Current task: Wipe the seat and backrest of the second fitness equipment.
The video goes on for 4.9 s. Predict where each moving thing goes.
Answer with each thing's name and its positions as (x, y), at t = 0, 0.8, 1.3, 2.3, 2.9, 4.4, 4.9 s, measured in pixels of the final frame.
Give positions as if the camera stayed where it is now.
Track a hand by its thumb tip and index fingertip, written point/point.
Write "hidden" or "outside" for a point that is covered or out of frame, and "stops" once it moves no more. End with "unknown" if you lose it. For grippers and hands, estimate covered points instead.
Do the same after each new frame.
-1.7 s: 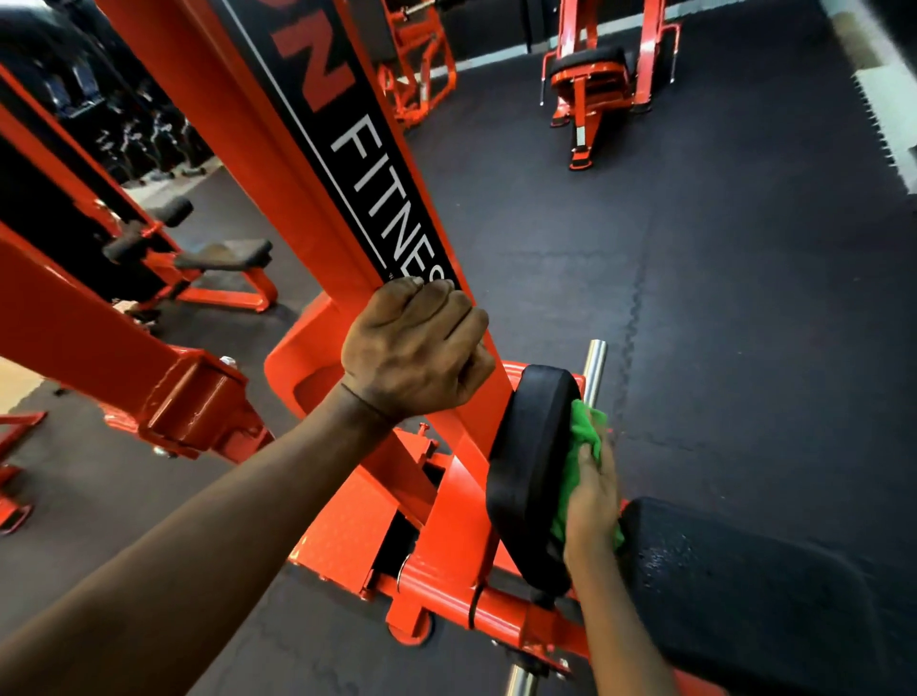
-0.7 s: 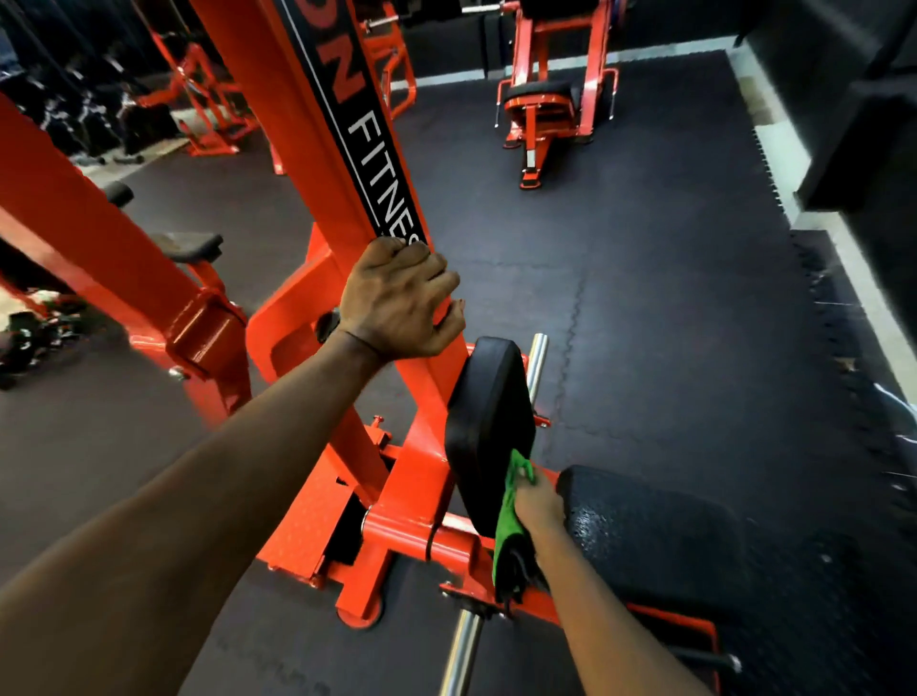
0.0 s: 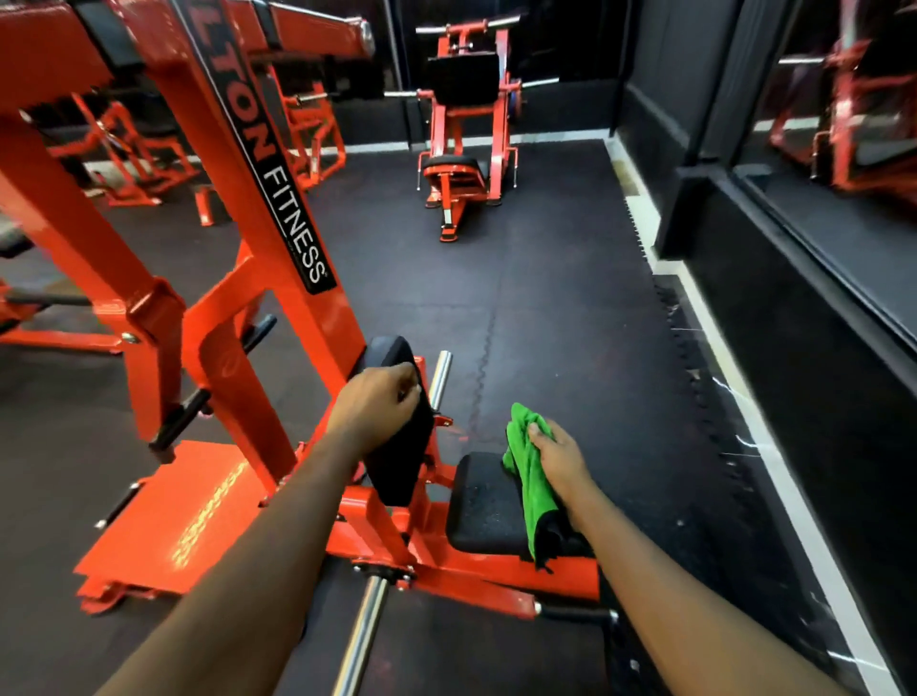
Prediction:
green and black cleaning cloth: (532, 481) (643, 421) (629, 343) (560, 249) (566, 261) (577, 473) (570, 513)
left hand: (421, 391)/(413, 394) (543, 378)/(541, 381) (554, 324)/(554, 328) (530, 231)/(524, 234) (554, 266)/(550, 267) (626, 501)/(618, 515) (631, 513)/(625, 528)
right hand: (529, 430)/(522, 427) (626, 374)/(620, 377) (611, 306)/(605, 311) (537, 222)/(524, 232) (546, 246)/(540, 251) (596, 484)/(578, 497) (585, 534)/(572, 554)

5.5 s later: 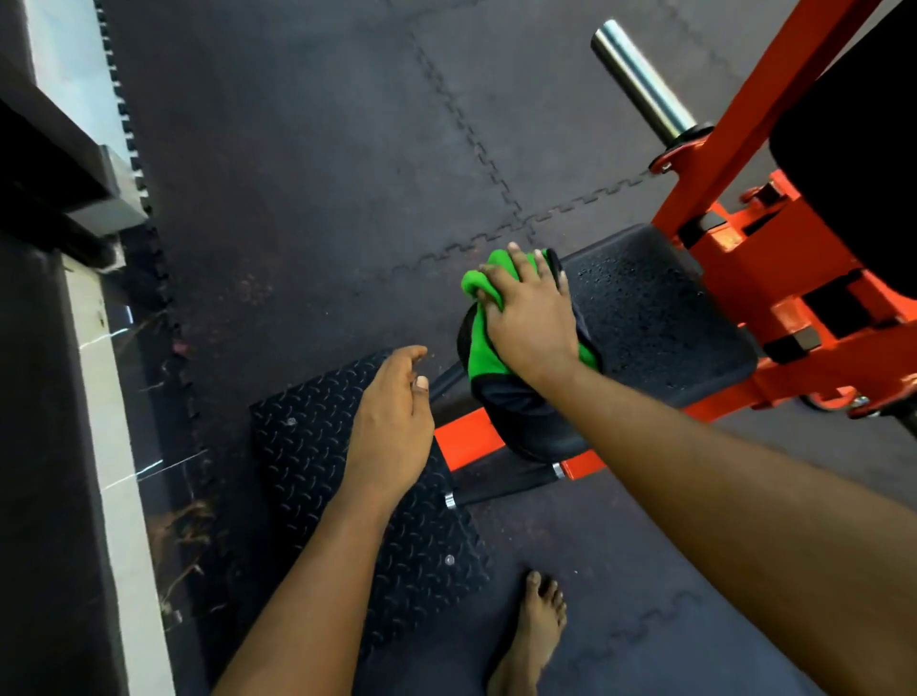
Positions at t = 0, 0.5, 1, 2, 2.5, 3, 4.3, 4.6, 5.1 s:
green and black cleaning cloth: (513, 337) (548, 379) (569, 425) (652, 361) (681, 314) (665, 290) (642, 344) (642, 277) (661, 342)
left hand: (418, 375)/(422, 346) (472, 357)/(462, 316) (497, 290)/(499, 295) (489, 292)/(489, 308) (485, 294)/(483, 304) (479, 298)/(476, 307) stops
right hand: (489, 302)/(487, 275) (532, 347)/(528, 296) (572, 419)/(577, 362) (621, 372)/(663, 341) (704, 275)/(715, 279) (693, 253)/(703, 253) (663, 343)/(652, 298) (666, 235)/(671, 224) (682, 339)/(683, 293)

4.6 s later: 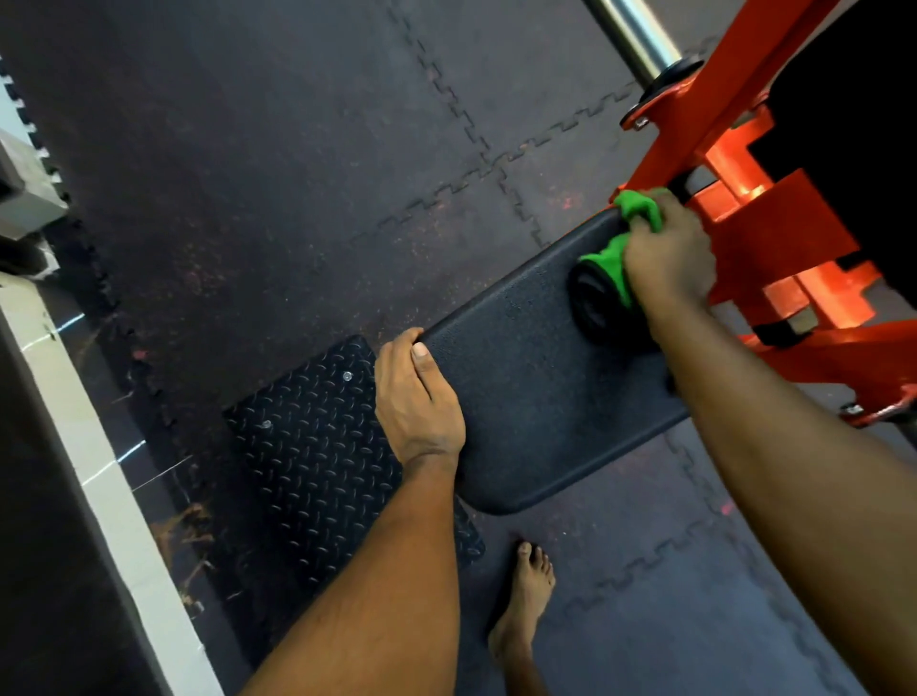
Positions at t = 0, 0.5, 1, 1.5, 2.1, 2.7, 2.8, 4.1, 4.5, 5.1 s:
green and black cleaning cloth: (613, 273) (630, 366) (529, 286) (640, 302) (555, 342) (473, 424) (455, 371) (659, 329) (582, 320) (573, 299)
left hand: (410, 345)/(418, 332) (411, 345)/(418, 332) (410, 347)/(417, 333) (410, 348)/(417, 334) (417, 345)/(432, 338) (328, 413)/(365, 412) (329, 413)/(363, 416) (429, 317)/(432, 333) (423, 316)/(434, 340) (425, 317)/(433, 347)
right hand: (640, 224)/(647, 202) (654, 364)/(657, 304) (521, 296)/(503, 250) (663, 280)/(680, 238) (542, 350)/(532, 292) (453, 410)/(431, 350) (432, 356)/(410, 305) (661, 326)/(694, 278) (582, 300)/(595, 233) (572, 275)/(584, 214)

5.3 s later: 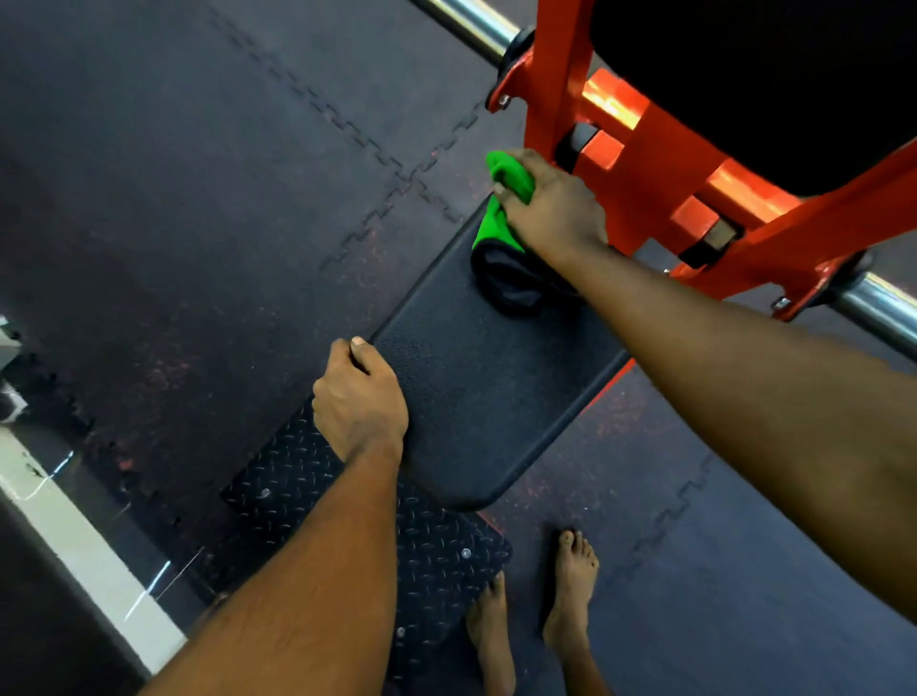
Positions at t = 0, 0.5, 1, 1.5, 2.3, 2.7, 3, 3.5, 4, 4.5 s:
green and black cleaning cloth: (507, 232) (597, 289) (573, 401) (580, 379) (418, 589) (262, 529) (381, 481) (439, 477) (361, 395) (357, 383)
left hand: (349, 343)/(369, 370) (352, 340)/(371, 369) (351, 342)/(369, 368) (352, 341)/(365, 357) (338, 513)/(398, 497) (272, 528)/(286, 539) (372, 463)/(402, 452) (419, 446)/(362, 445) (319, 336)/(317, 346) (330, 360)/(339, 360)
right hand: (501, 190)/(512, 164) (613, 249)/(641, 232) (598, 370)/(660, 366) (595, 355)/(664, 343) (428, 569)/(434, 518) (521, 399)/(531, 368) (530, 355)/(554, 316) stops

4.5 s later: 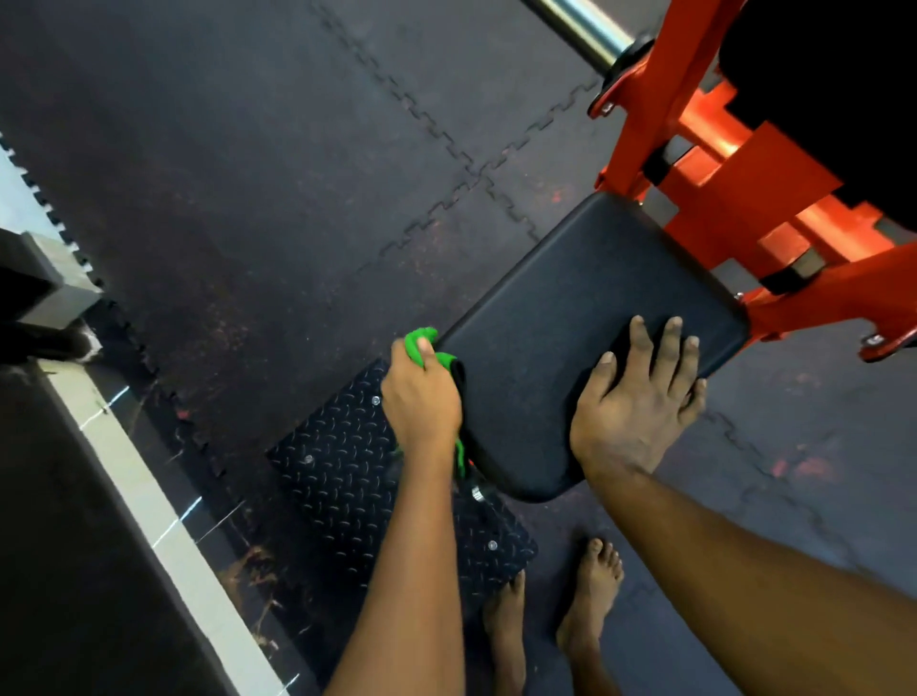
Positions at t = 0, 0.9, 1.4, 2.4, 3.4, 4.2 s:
green and black cleaning cloth: (436, 366) (481, 296) (558, 202) (532, 393) (710, 278) (723, 301)
left hand: (416, 341)/(420, 342) (498, 266)/(494, 273) (644, 207)/(644, 203) (429, 404)/(447, 385) (439, 368)/(434, 350) (466, 310)/(456, 332)
right hand: (613, 359)/(644, 325) (617, 359)/(647, 325) (620, 362)/(648, 326) (496, 404)/(527, 340) (668, 283)/(697, 249) (700, 273)/(727, 280)

